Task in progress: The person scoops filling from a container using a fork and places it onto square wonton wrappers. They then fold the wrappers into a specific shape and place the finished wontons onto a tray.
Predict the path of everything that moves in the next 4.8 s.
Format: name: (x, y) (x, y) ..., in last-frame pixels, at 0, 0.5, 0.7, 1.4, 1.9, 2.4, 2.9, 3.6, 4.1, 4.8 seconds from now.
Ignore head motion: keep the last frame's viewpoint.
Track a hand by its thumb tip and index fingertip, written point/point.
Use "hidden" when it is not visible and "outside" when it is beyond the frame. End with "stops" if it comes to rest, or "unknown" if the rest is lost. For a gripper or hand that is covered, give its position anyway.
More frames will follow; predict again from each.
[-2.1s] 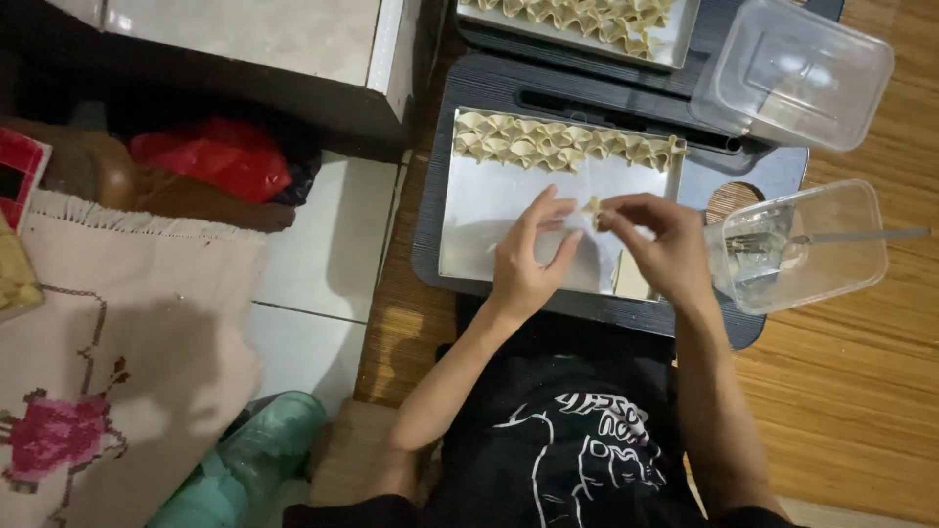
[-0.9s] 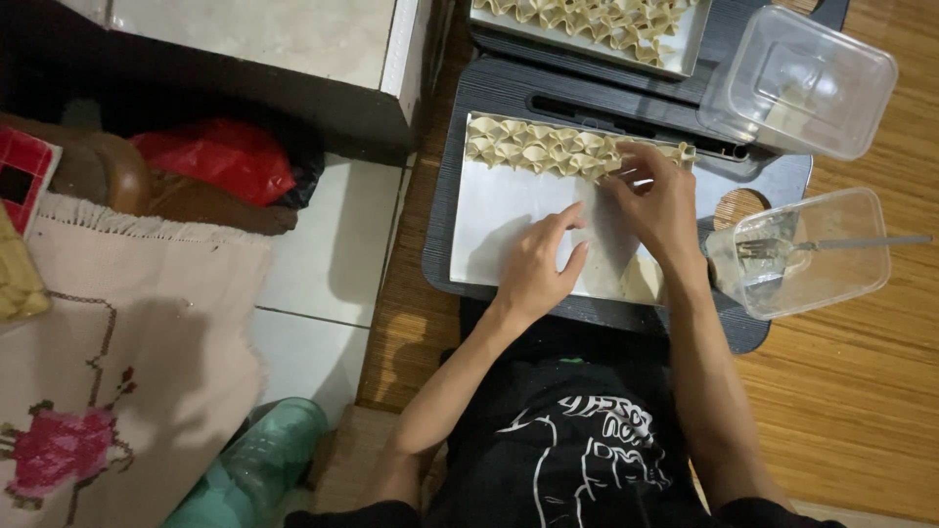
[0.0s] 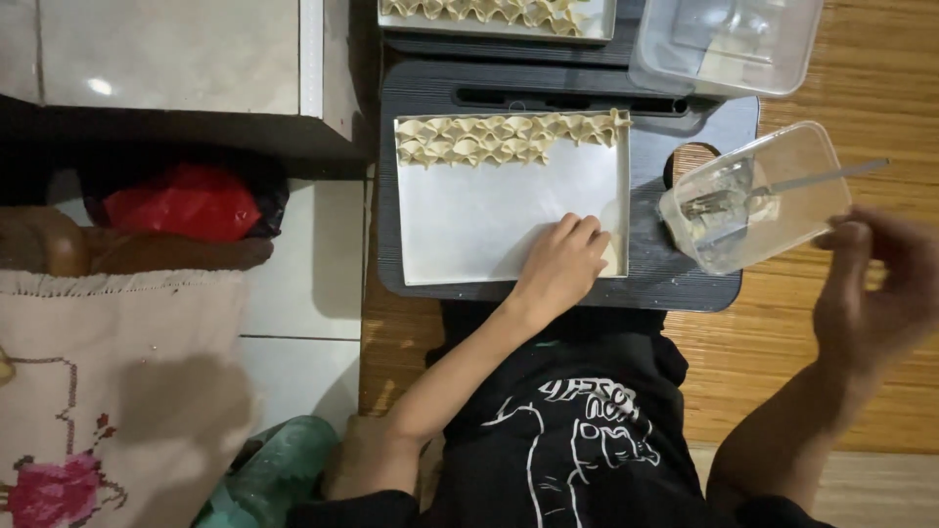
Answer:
metal fork: (778, 188) (778, 188) (778, 188) (780, 201) (779, 206) (784, 206) (806, 212) (801, 210) (813, 215) (780, 225)
square wonton wrapper: (612, 257) (612, 257) (612, 257) (612, 257) (612, 257) (612, 257) (612, 257) (604, 259) (607, 240) (652, 233)
left hand: (600, 261)/(603, 243) (605, 262)/(605, 243) (602, 264)/(608, 240) (598, 264)/(607, 245) (597, 261)/(607, 244) (598, 260)/(605, 244) (592, 259)/(605, 244) (596, 266)/(617, 248) (606, 242)/(610, 212) (658, 244)/(677, 220)
right hand: (851, 225)/(869, 214) (881, 197)/(922, 186) (861, 190)/(911, 168) (851, 173)/(881, 166) (826, 176)/(834, 178) (847, 180)/(825, 190) (895, 204)/(864, 211) (872, 204)/(845, 211) (872, 195)/(848, 210) (824, 212)/(806, 224)

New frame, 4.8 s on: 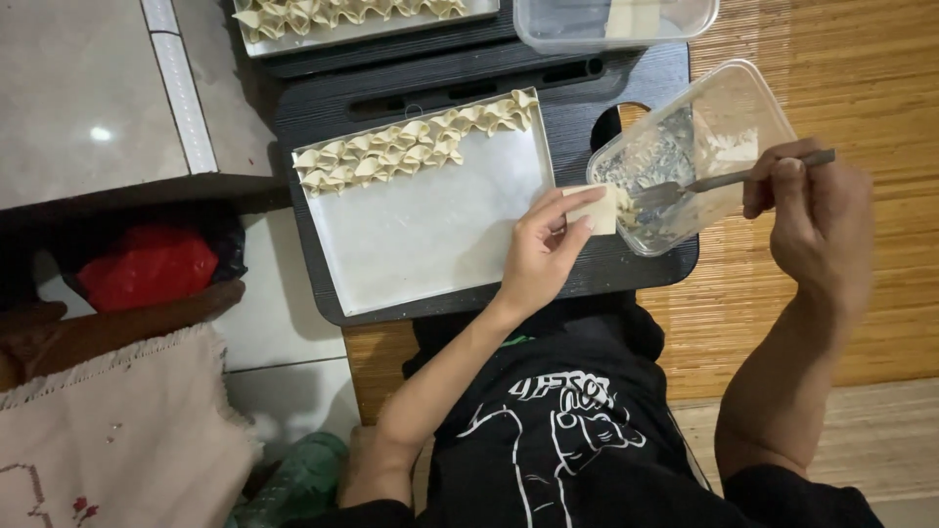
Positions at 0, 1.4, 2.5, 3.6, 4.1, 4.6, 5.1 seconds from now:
metal fork: (722, 180) (736, 192) (656, 217) (654, 200) (663, 208) (758, 179) (762, 183)
square wonton wrapper: (590, 210) (576, 207) (550, 238) (543, 211) (539, 215) (515, 198) (534, 225)
left hand: (590, 225)/(605, 195) (565, 223)/(552, 153) (525, 260)/(528, 172) (530, 230)/(501, 150) (524, 233)/(500, 150) (504, 223)/(484, 147) (539, 270)/(521, 176)
right hand: (778, 154)/(758, 171) (849, 199)/(812, 205) (744, 213)/(735, 216) (760, 183)/(728, 189) (772, 201)/(732, 192) (917, 193)/(870, 188) (837, 197)/(811, 188)

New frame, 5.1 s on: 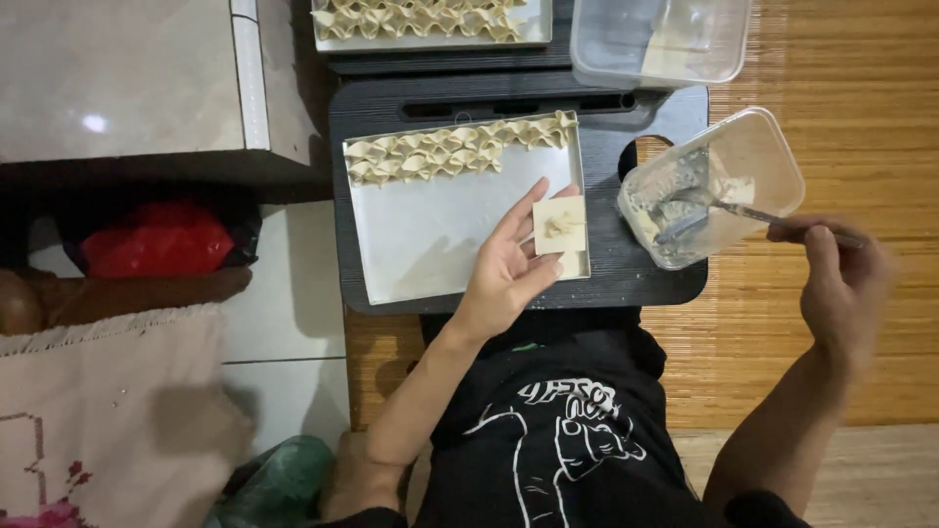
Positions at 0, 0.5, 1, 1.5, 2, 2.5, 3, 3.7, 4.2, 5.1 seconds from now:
metal fork: (751, 214) (741, 205) (729, 189) stops
square wonton wrapper: (559, 226) (563, 235) (565, 247) (566, 246) (563, 261) (564, 253) (572, 252) (564, 237) (559, 222) (566, 215)
left hand: (557, 271)/(548, 182) (573, 266)/(557, 192) (575, 263)/(558, 203) (574, 256)/(546, 197) (573, 268)/(537, 206) (568, 272)/(534, 206) (576, 263)/(538, 204) (558, 244)/(529, 214) (551, 247)/(512, 192) (539, 239)/(526, 178)
right hand: (813, 232)/(791, 223) (807, 241)/(810, 231) (639, 269)/(655, 241) (589, 247)/(596, 246) (591, 253)/(591, 262) (589, 268)/(601, 261) (593, 259)/(608, 251) (577, 230)/(586, 225) (562, 238)/(571, 209) (591, 202)/(604, 174)

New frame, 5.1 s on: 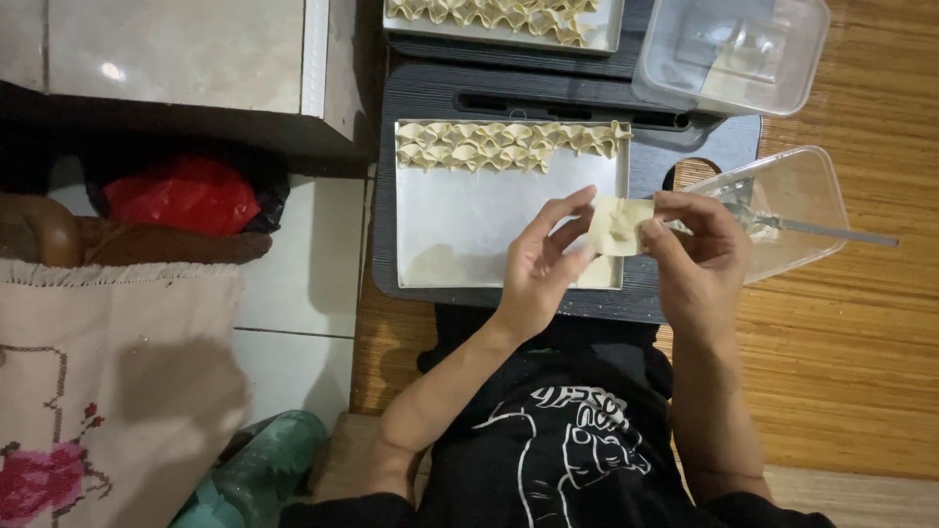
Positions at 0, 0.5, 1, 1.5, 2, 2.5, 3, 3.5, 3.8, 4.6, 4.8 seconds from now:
square wonton wrapper: (621, 227) (620, 242) (616, 243) (622, 241) (622, 265) (621, 273) (620, 268) (628, 276) (629, 273) (638, 257) (638, 257)
left hand: (595, 247)/(589, 186) (626, 280)/(607, 199) (628, 276)/(609, 205) (631, 269)/(613, 229) (628, 269)/(601, 220) (629, 276)/(600, 215) (622, 271)/(593, 210) (626, 276)/(602, 216) (629, 271)/(612, 210) (632, 279)/(604, 190) (634, 284)/(612, 195)
right hand: (644, 218)/(661, 193) (639, 238)/(655, 215) (632, 253)/(640, 236) (635, 251)/(650, 243) (628, 267)/(646, 265) (633, 273)/(650, 271) (627, 275)/(641, 255) (654, 282)/(663, 271) (644, 289)/(676, 269) (649, 268)/(671, 265) (650, 268)/(676, 265)

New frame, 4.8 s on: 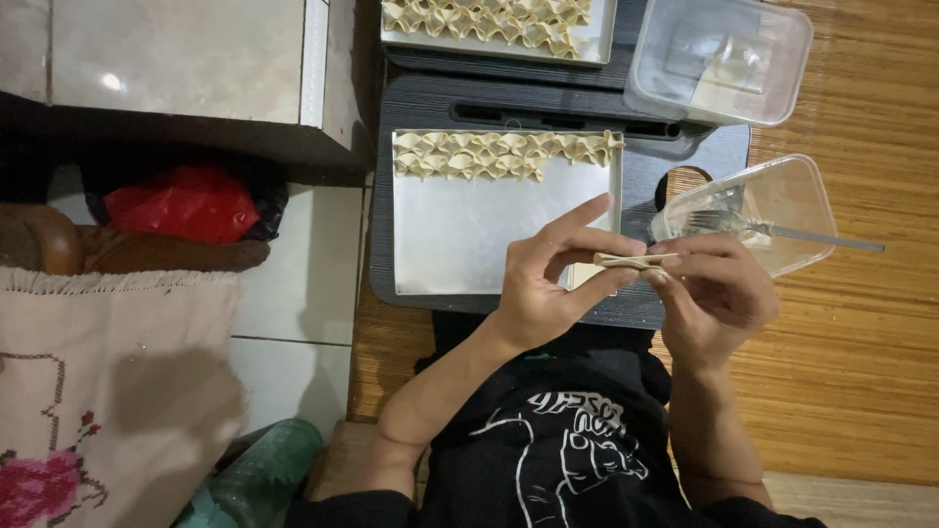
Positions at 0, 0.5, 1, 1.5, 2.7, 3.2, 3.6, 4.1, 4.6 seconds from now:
square wonton wrapper: (634, 261) (634, 273) (641, 282) (647, 280) (592, 235) (596, 240) (602, 243) stops
left hand: (631, 288)/(607, 201) (633, 287)/(612, 218) (641, 281)/(619, 221) (640, 277)/(620, 218) (585, 238)/(583, 220) (586, 242)/(583, 230) (583, 249)/(586, 235) (584, 247)/(602, 238) (588, 239)/(607, 229)
right hand: (646, 272)/(671, 269) (649, 294)/(680, 278) (659, 285)/(670, 272) (637, 290)/(657, 282) (623, 260)/(640, 255) (611, 244)/(618, 242) (615, 257)/(630, 237) (622, 276)/(636, 241) (625, 253)/(633, 240)

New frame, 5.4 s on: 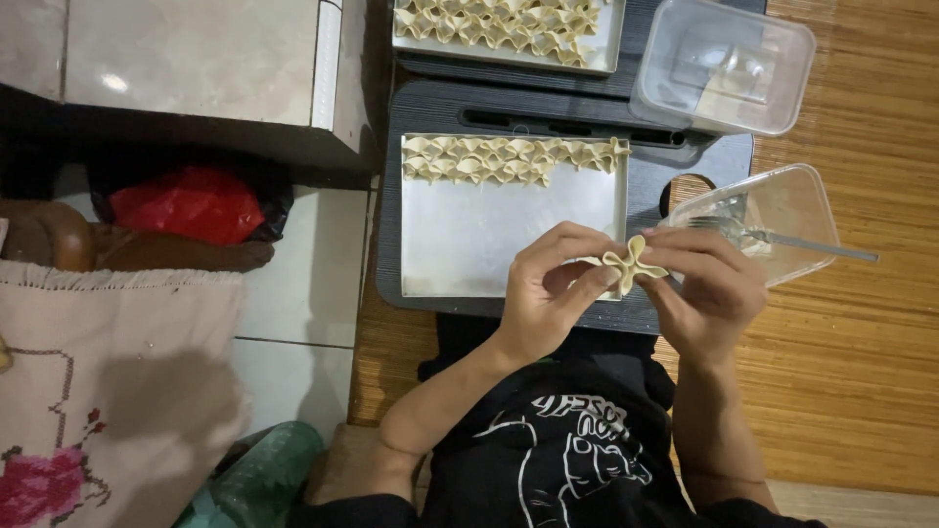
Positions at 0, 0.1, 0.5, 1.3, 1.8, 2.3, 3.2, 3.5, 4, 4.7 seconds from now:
square wonton wrapper: (631, 265) (631, 267) (636, 276) (620, 250) (626, 263) (620, 256) (627, 264) (617, 252) (627, 245) (609, 244)
left hand: (621, 269)/(626, 246) (621, 271)/(624, 246) (626, 289)/(622, 268) (606, 261)/(611, 245) (622, 266)/(623, 247) (616, 259)/(614, 249) (624, 265)/(627, 250) (610, 250)/(614, 240) (611, 249)/(609, 223) (607, 245)/(608, 233)
right hand: (625, 259)/(638, 251) (630, 261)/(642, 251) (637, 288)/(652, 270) (619, 253)/(630, 245) (626, 261)/(632, 251) (629, 260)/(646, 241) (626, 259)/(628, 246) (623, 252)/(639, 232) (623, 250)/(633, 243) (605, 267)/(636, 245)

